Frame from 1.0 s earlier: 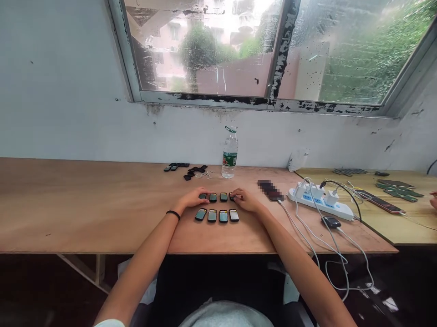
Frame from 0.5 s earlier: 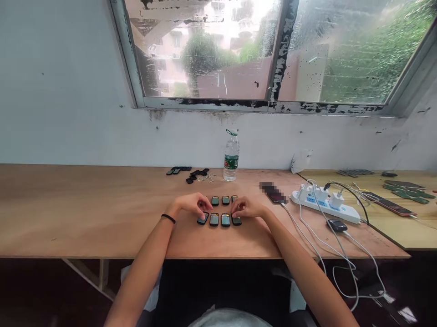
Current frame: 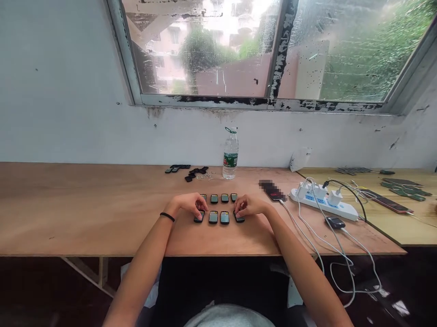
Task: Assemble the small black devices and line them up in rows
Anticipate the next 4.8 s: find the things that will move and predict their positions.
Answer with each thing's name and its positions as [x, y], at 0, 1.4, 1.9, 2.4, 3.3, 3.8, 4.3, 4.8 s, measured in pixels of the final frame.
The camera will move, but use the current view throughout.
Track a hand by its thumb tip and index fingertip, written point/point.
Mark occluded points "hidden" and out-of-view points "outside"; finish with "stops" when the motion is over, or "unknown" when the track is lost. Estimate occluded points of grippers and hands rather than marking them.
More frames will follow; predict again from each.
left hand: [202, 221]/[208, 213] [200, 201]/[199, 200] [199, 202]/[199, 202] [201, 204]/[199, 203] [201, 205]/[202, 201] [214, 201]/[212, 202] [210, 202]/[212, 201] [210, 202]/[212, 203]
right hand: [236, 217]/[236, 216] [207, 199]/[204, 197] unknown

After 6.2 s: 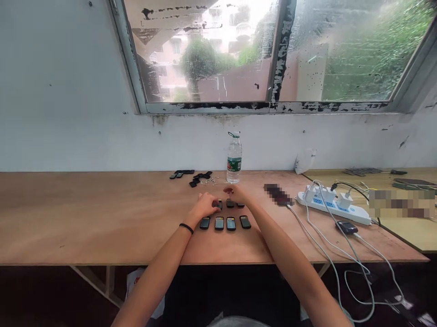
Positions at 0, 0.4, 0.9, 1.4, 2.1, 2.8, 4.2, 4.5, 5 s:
left hand: [220, 209]/[218, 208] [226, 204]/[224, 205] [228, 209]/[227, 208] [228, 209]/[229, 207] [227, 209]/[229, 208] [229, 208]/[229, 207] [242, 209]/[241, 208] stops
right hand: [231, 195]/[223, 194] [231, 206]/[229, 201] [233, 207]/[230, 201] [232, 208]/[231, 201] [231, 208]/[232, 201] [233, 200]/[230, 199] [249, 206]/[245, 203] [246, 207]/[244, 203] [245, 208]/[245, 202]

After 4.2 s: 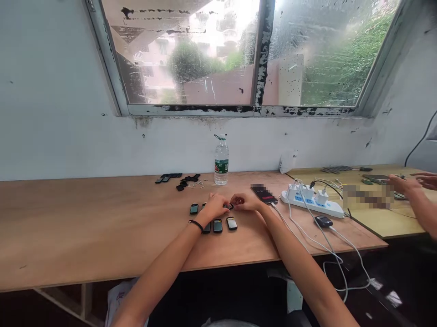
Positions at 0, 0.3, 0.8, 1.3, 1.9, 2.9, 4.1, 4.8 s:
left hand: [229, 211]/[229, 210] [229, 211]/[228, 210] [228, 212]/[228, 211] [226, 210]/[230, 209] [228, 209]/[231, 207] [190, 233]/[193, 230] [187, 234]/[188, 234] [190, 235]/[189, 234]
right hand: [236, 208]/[232, 205] [233, 209]/[231, 205] [232, 210]/[232, 204] [233, 199]/[231, 198] [231, 197]/[227, 198] [198, 229]/[196, 226] [195, 231]/[192, 224] [194, 220]/[191, 219]

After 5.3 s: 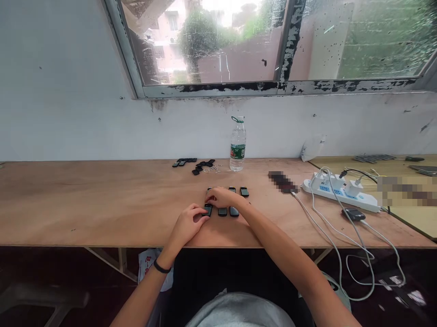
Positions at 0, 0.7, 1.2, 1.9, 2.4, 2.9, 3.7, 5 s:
left hand: [207, 215]/[209, 214] [208, 214]/[210, 214] [217, 215]/[218, 214] [222, 217]/[222, 216] [221, 219]/[222, 219] [220, 217]/[221, 216] [220, 216]/[222, 213] [233, 220]/[235, 219]
right hand: [211, 201]/[206, 206] [214, 201]/[206, 204] [223, 201]/[216, 202] [225, 217]/[224, 207] [226, 220]/[225, 209] [223, 210]/[222, 207] [223, 200]/[218, 205] [238, 223]/[234, 210]

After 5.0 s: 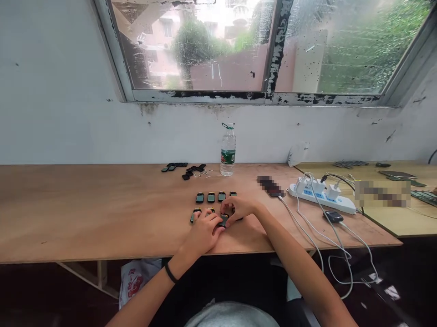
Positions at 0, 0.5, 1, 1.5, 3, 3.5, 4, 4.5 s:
small black device: hidden hidden hidden hidden [239, 215] [244, 233] stops
left hand: [222, 226]/[224, 225] [223, 226]/[223, 226] [221, 226]/[222, 226] [223, 222]/[221, 226] [236, 230]/[237, 225] [242, 241]/[246, 238] stops
right hand: [227, 229]/[223, 216] [228, 231]/[224, 216] [226, 230]/[225, 213] [222, 213]/[218, 213] [244, 216]/[236, 213] [250, 238]/[246, 230] [251, 241]/[250, 233] [250, 234]/[252, 233]

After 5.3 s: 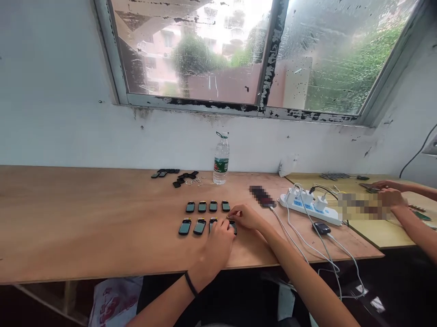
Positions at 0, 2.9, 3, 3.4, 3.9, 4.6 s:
right hand: [231, 217]/[228, 219] [236, 213]/[236, 215] [235, 209]/[235, 212] [201, 197]/[194, 200] [198, 199]/[190, 199] [193, 194]/[192, 197]

